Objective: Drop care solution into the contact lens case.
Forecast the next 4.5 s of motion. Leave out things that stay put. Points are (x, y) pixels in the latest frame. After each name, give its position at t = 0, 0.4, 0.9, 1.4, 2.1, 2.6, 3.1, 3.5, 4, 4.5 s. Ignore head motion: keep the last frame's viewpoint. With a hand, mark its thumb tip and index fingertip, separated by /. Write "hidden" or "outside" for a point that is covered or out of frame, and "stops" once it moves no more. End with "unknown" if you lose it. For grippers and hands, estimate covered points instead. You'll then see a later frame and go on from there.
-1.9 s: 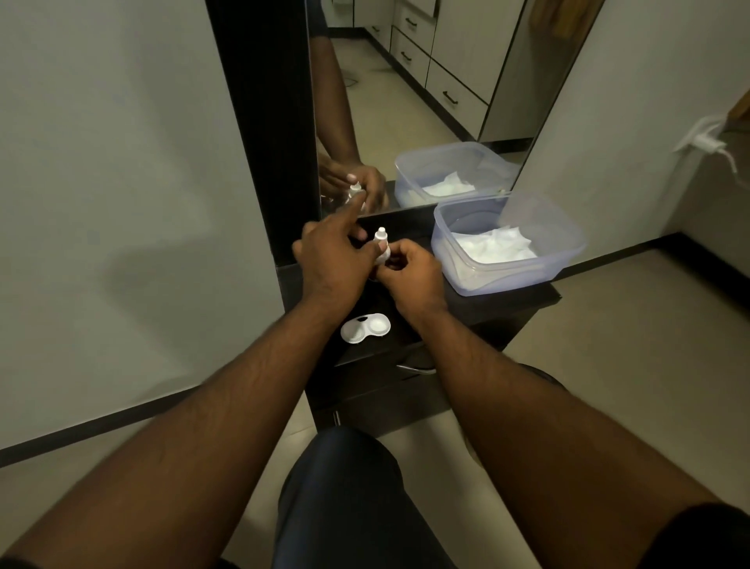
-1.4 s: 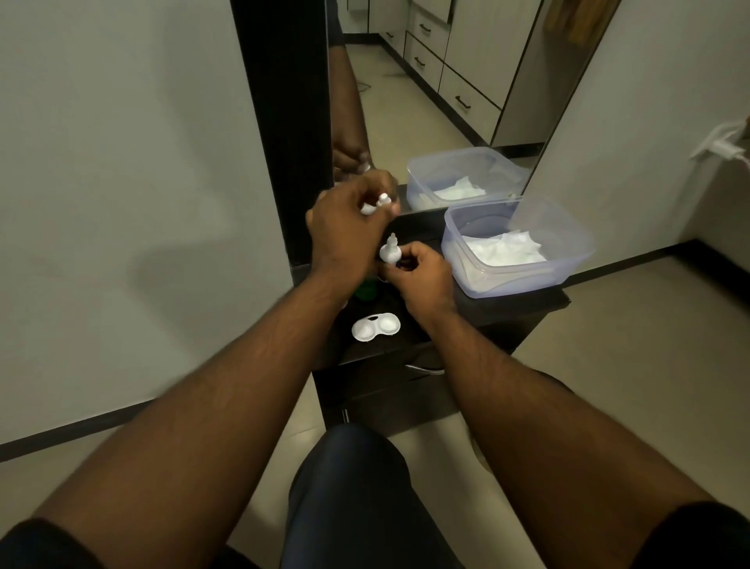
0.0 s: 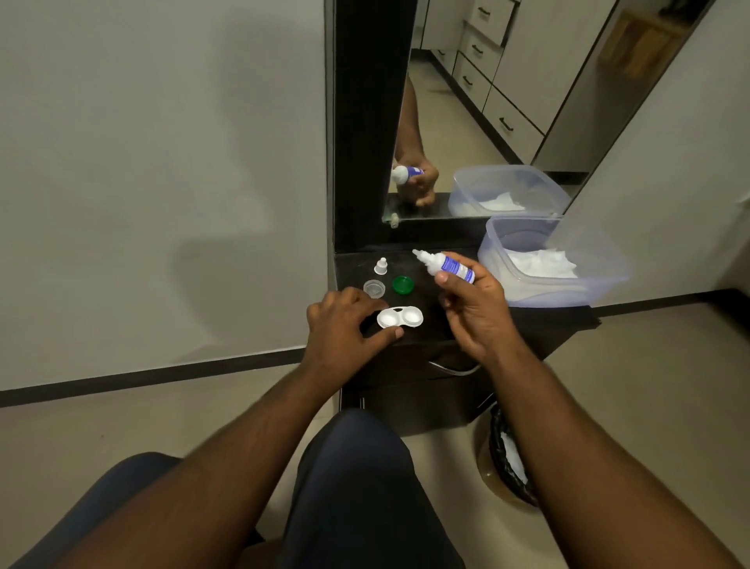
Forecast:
white solution bottle with blue label: (449, 267) (443, 278) (420, 278) (411, 280) (411, 281) (420, 275) (416, 278) (415, 279) (415, 278) (444, 269)
right hand: (435, 277)/(441, 258) (427, 277)/(427, 264) (409, 276)/(406, 271) (399, 285)/(395, 275) (396, 287)/(395, 278) (411, 271)/(405, 267) (397, 284)/(400, 276) (396, 284)/(398, 277) (399, 283)/(398, 275) (444, 262)/(429, 260)

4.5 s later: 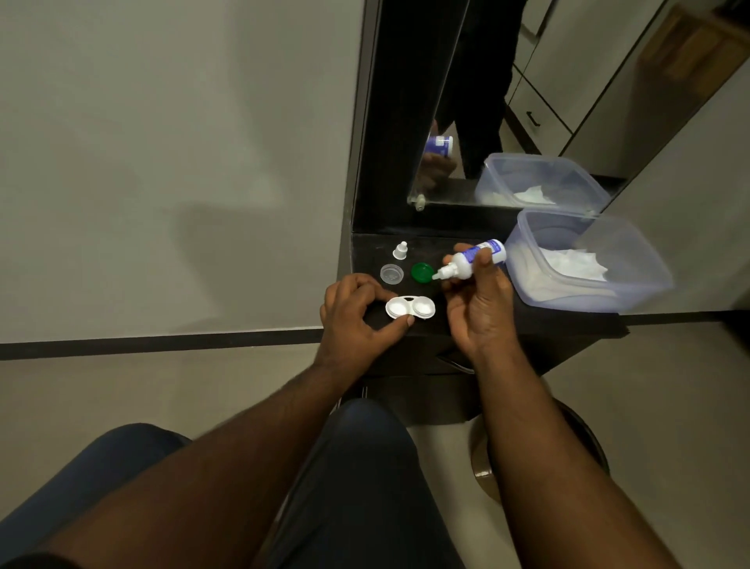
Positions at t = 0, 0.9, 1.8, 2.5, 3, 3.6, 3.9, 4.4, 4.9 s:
white solution bottle with blue label: (473, 259) (438, 269) (442, 268) (475, 257) (471, 267) (466, 268) (459, 269) (468, 266) (465, 267)
right hand: (477, 251)/(455, 248) (416, 268)/(423, 261) (426, 267)/(428, 261) (482, 240)/(449, 246) (463, 254)/(454, 256) (456, 261)/(449, 259) (443, 265)/(443, 261) (459, 260)/(453, 255) (456, 259)/(449, 257)

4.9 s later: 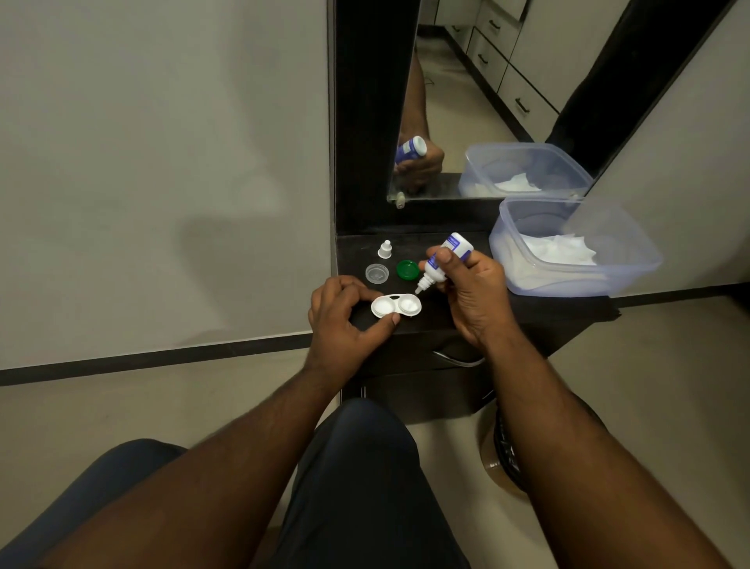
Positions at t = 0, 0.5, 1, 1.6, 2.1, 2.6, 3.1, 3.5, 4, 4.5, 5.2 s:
small white bottle cap: (384, 250) (384, 250) (384, 250) (384, 250) (384, 250) (384, 250) (384, 250) (386, 249) (392, 229) (430, 229) (432, 224)
left hand: (396, 313)/(383, 298) (396, 314)/(383, 299) (396, 314)/(384, 299) (397, 313)/(383, 300) (395, 313)/(382, 300) (395, 313)/(383, 298) (400, 317)/(381, 290) (386, 244)/(386, 239) (409, 229)/(400, 224) (452, 228)/(447, 223) (436, 221)/(446, 209)
right hand: (435, 254)/(430, 252) (431, 256)/(428, 253) (444, 249)/(437, 247) (435, 257)/(432, 254) (430, 258)/(428, 255) (431, 255)/(429, 252) (436, 254)/(445, 240) (430, 262)/(449, 238) (425, 264)/(439, 241) (427, 265)/(433, 242) (426, 262)/(430, 242)

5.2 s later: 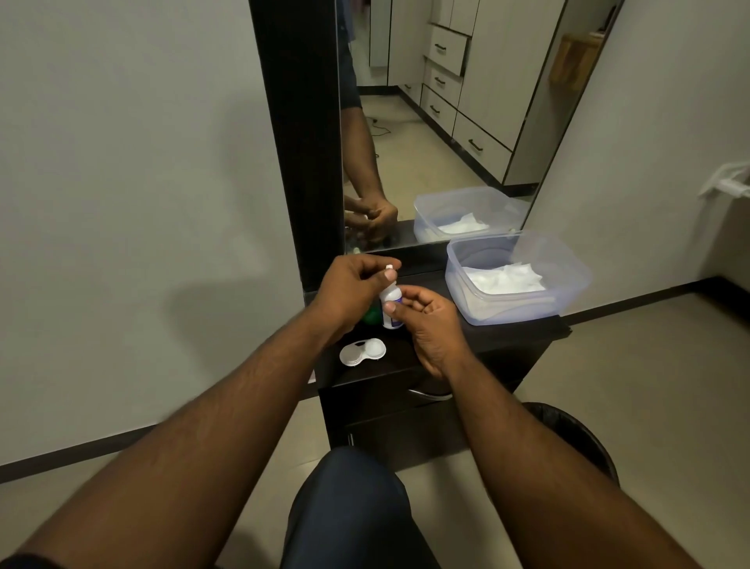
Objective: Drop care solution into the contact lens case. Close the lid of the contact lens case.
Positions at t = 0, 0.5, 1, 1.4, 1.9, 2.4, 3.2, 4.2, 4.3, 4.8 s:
white solution bottle with blue label: (393, 307) (393, 309) (391, 308) (391, 308) (389, 306) (384, 309) (401, 288) stops
small white bottle cap: (389, 272) (387, 273) (385, 275) (388, 276) (387, 279) (383, 283) (403, 267) stops
clear lens case lid: (345, 324) (345, 324) (345, 324) (345, 324) (345, 324) (345, 324) hidden (302, 329) (300, 346) (346, 345)
left hand: (388, 271)/(395, 260) (392, 277)/(389, 266) (399, 274)/(388, 269) (407, 278)/(387, 273) (406, 279)/(387, 268) (392, 290)/(395, 282) (362, 322)/(344, 313) (312, 336)/(307, 308) (313, 353)/(305, 331) (354, 355)/(344, 327)
right hand: (385, 308)/(387, 289) (386, 308)/(387, 291) (386, 308)/(386, 289) (385, 311)/(386, 285) (385, 312)/(385, 285) (379, 317)/(380, 290) (390, 295)/(404, 274) (370, 369)/(363, 332) (370, 365)/(364, 330) (368, 360)/(364, 334)

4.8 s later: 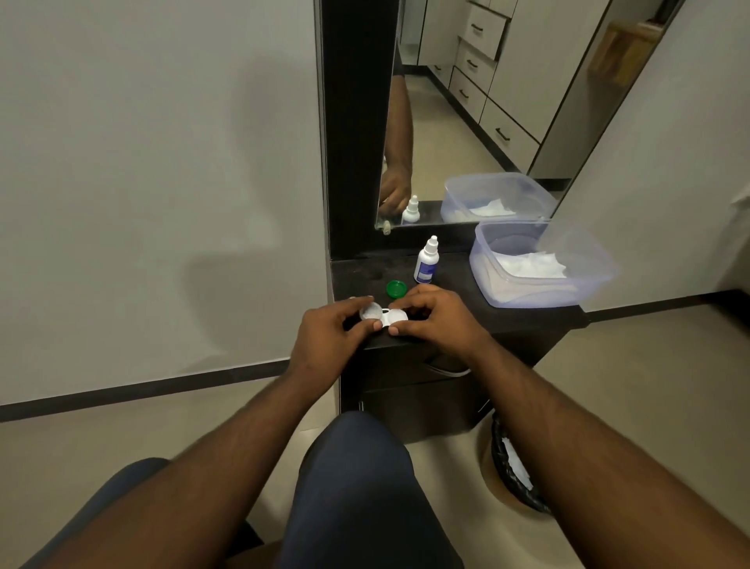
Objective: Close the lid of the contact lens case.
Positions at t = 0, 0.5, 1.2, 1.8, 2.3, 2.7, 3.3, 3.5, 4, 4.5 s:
green lens case lid: (396, 289) (396, 289) (396, 289) (396, 289) (396, 289) (396, 289) (396, 289) (396, 289) (414, 307) (419, 305)
left hand: (379, 322)/(370, 295) (382, 328)/(371, 303) (381, 326)/(370, 312) (380, 327)/(366, 327) (368, 327)/(375, 299) (375, 324)/(375, 307) stops
right hand: (391, 329)/(388, 305) (393, 330)/(388, 308) (391, 330)/(388, 307) (392, 330)/(389, 307) (391, 329)/(390, 308) (392, 329)/(389, 308) (393, 329)/(390, 307) (395, 308)/(391, 299) (422, 316)/(420, 310) (419, 316)/(412, 301)

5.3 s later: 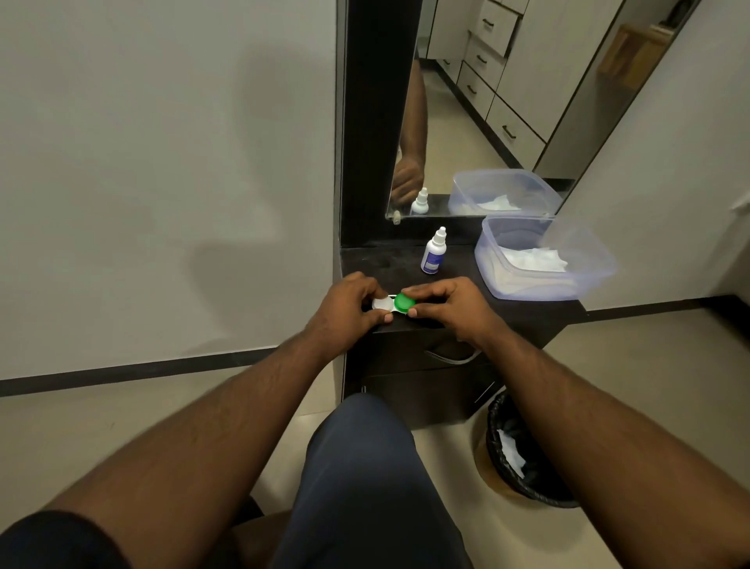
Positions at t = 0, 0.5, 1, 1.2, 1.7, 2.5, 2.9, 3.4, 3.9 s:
right hand: (412, 315)/(405, 293) (406, 311)/(399, 289) (415, 314)/(394, 290) (399, 312)/(392, 277) (407, 307)/(396, 295) (409, 316)/(396, 289) (396, 310)/(399, 292) (395, 314)/(402, 294) (401, 325)/(400, 295)

